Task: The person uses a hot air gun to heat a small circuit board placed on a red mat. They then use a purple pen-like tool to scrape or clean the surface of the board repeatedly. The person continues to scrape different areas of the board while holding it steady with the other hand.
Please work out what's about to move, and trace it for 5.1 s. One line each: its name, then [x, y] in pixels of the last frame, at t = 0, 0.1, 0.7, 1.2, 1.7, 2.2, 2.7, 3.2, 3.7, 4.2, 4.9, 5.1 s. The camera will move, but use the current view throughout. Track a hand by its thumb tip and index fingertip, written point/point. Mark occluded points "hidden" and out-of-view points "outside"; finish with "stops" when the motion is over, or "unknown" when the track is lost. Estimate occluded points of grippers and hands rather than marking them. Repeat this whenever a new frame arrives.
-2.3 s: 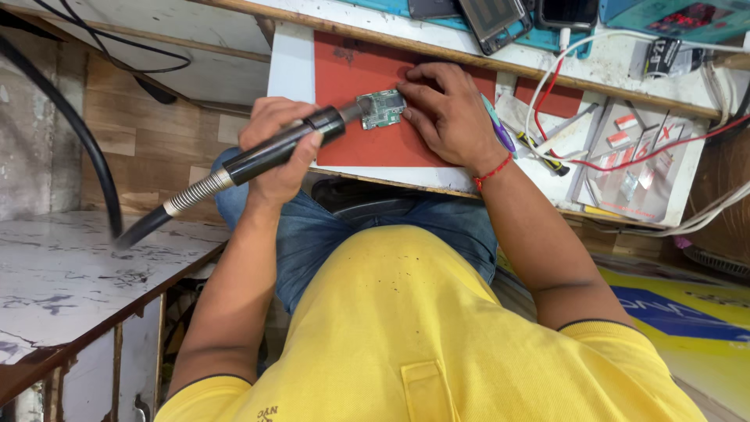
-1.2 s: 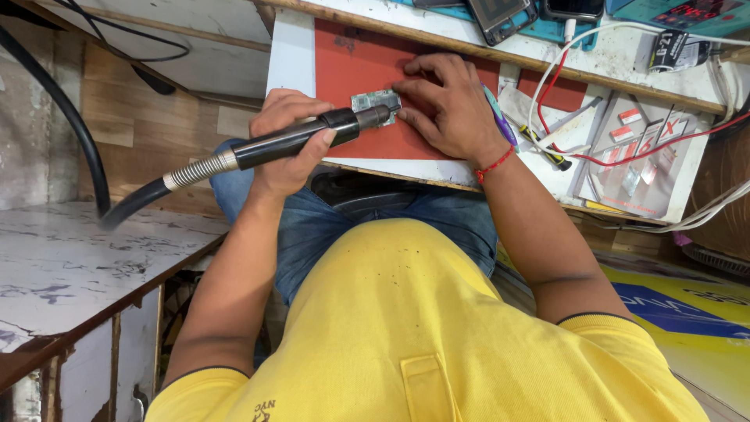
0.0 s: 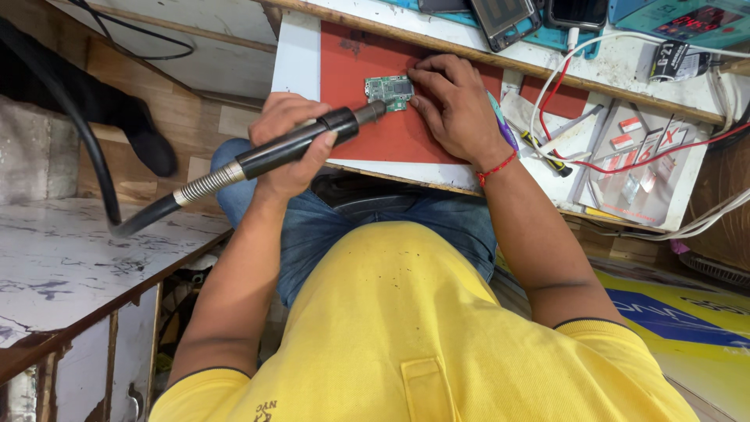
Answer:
black hot air gun: [298, 142] [290, 134] [287, 139] [291, 135] [287, 131] [270, 130] [289, 140] [287, 137] [283, 134] [290, 139] [298, 141] [297, 134]
small green circuit board: [389, 91] [390, 93] [389, 92] [380, 100] [378, 96] [380, 119] [380, 101] [379, 102] [381, 104] [381, 100] [379, 110] [385, 89]
left hand: [336, 135]/[326, 114] [322, 119]/[308, 99] [322, 125]/[311, 106] [325, 122]/[313, 101] [325, 118]/[314, 100] [298, 113]/[292, 95] [325, 137]/[320, 117] [323, 128]/[311, 108] [317, 126]/[308, 104] [327, 134]/[318, 111] [334, 135]/[322, 109] [329, 131]/[316, 103]
right hand: [414, 101]/[413, 75] [414, 101]/[413, 74] [413, 99]/[412, 72] [404, 118]/[402, 85] [402, 111]/[403, 87] [386, 151]/[386, 90] [392, 133]/[394, 76] [394, 132]/[390, 75] [398, 133]/[393, 77] [398, 130]/[390, 73] [382, 146]/[388, 74] [390, 122]/[395, 66]

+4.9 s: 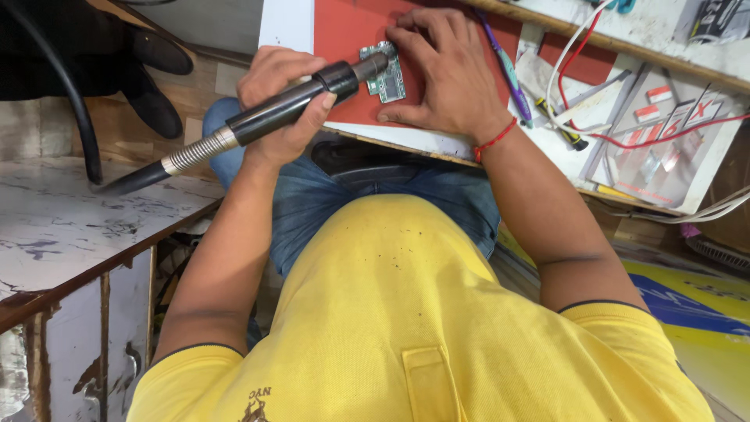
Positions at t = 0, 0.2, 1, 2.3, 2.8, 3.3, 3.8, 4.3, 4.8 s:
black hot air gun: [293, 103] [292, 95] outside hidden hidden hidden hidden hidden hidden
small green circuit board: [383, 73] [391, 48] [390, 50] [397, 57] [390, 51] [387, 50] [389, 51] [383, 55] [388, 44]
purple and teal toothbrush: [505, 66] [505, 66] [505, 66] [507, 66] [452, 82] [443, 83] [411, 92] [423, 60] [413, 78]
left hand: [333, 98]/[320, 68] [328, 93]/[314, 60] outside [399, 86]/[384, 31] [383, 82]/[366, 42] stops
right hand: [385, 114]/[396, 31] [395, 86]/[403, 21] [408, 74]/[430, 19] [497, 81]/[511, 62] [461, 95]/[448, 67] [449, 96]/[443, 75] [424, 105]/[408, 67] [443, 92]/[421, 48] [438, 107]/[408, 68]

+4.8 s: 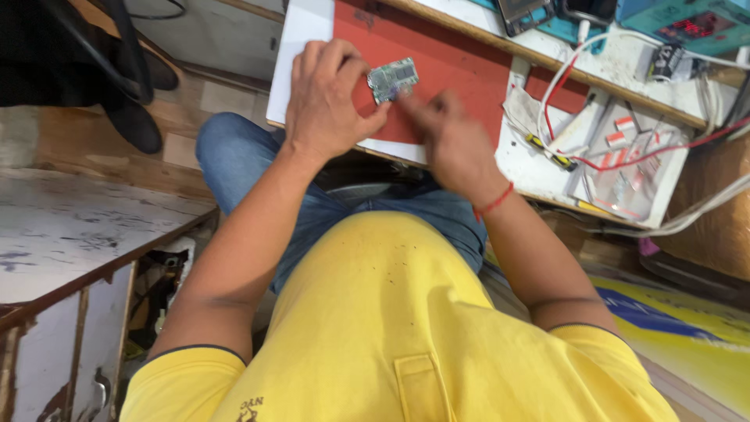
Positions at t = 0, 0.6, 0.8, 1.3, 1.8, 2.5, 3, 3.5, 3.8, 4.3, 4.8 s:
purple and teal toothbrush: [412, 109] [421, 82] [415, 119] [424, 99] [428, 77] [432, 84] [415, 108] [409, 115] [435, 78] [420, 101] [420, 85]
right hand: [435, 135]/[408, 100] [443, 122]/[418, 81] [429, 131]/[401, 93] [445, 124]/[417, 82] [444, 117]/[421, 75] [451, 126]/[427, 80] [441, 136]/[410, 99] [428, 135]/[403, 98] [452, 118]/[433, 77] [442, 136]/[418, 94] [444, 133]/[422, 89]

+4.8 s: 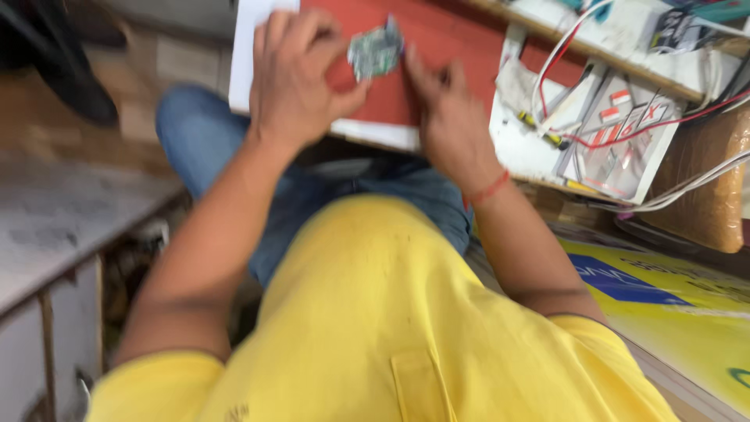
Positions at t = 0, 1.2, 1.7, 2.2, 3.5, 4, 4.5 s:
small green circuit board: [375, 52] [382, 54] [382, 54] [388, 58] [390, 87] [391, 79] [393, 66]
purple and teal toothbrush: [412, 61] [406, 74] [389, 87] [395, 73] [421, 94] [423, 75] [428, 61]
left hand: [365, 91]/[353, 60] [372, 90]/[351, 57] [368, 88]/[347, 58] [378, 75]/[336, 58] [377, 116]/[358, 82] [378, 115]/[359, 81] [379, 103]/[360, 64]
right hand: [436, 114]/[413, 63] [430, 111]/[399, 71] [415, 104]/[394, 66] [429, 93]/[406, 61] [432, 132]/[407, 90] [429, 127]/[409, 86] [437, 117]/[415, 69]

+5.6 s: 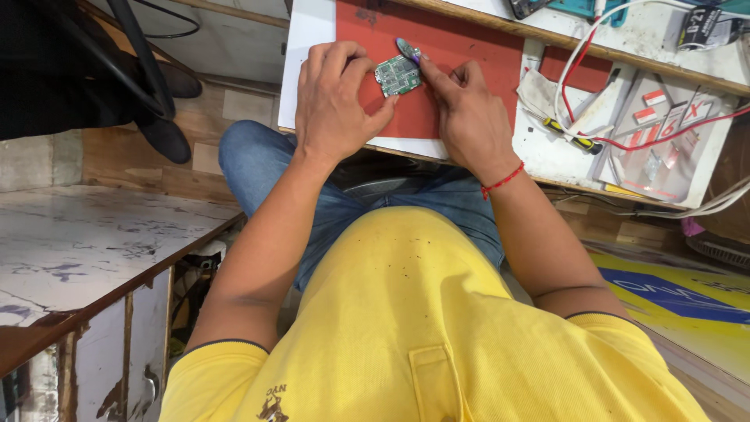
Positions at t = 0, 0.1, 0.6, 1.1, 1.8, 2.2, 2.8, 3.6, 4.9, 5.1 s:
purple and teal toothbrush: [427, 67] [424, 68] [409, 106] [410, 99] [425, 93] [410, 111] [419, 77] [420, 96] [416, 75] [423, 53]
right hand: [436, 93]/[421, 62] [435, 93]/[421, 63] [436, 124]/[408, 84] [432, 112]/[408, 78] [438, 116]/[417, 79] [432, 123]/[404, 86] [441, 120]/[410, 83] [441, 115]/[418, 80] [439, 106]/[411, 73] [447, 105]/[419, 69]

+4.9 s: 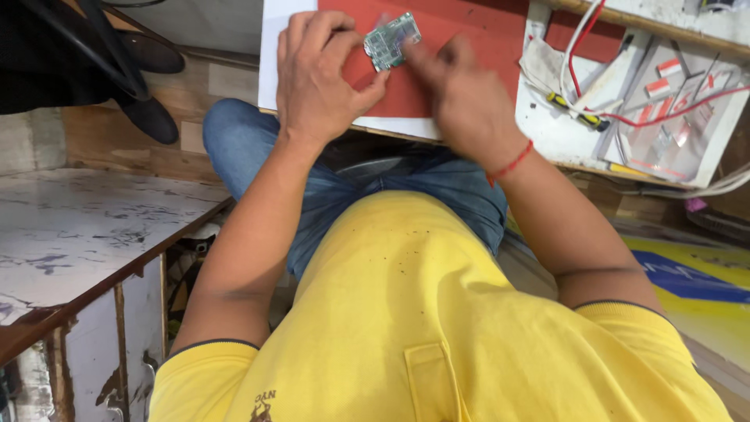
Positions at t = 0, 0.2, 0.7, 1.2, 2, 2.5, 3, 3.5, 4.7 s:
small green circuit board: [391, 41] [390, 39] [392, 44] [393, 51] [390, 56] [390, 57] [387, 55] stops
purple and teal toothbrush: [414, 55] [422, 30] [418, 60] [405, 86] [404, 88] [412, 81] [416, 55] [421, 44] [410, 46]
right hand: [438, 89]/[409, 53] [447, 88]/[418, 48] [440, 85]/[408, 50] [437, 97]/[406, 58] [430, 101]/[402, 65] [437, 98]/[406, 59] [433, 91]/[407, 53] [442, 94]/[413, 52] [442, 97]/[408, 59]

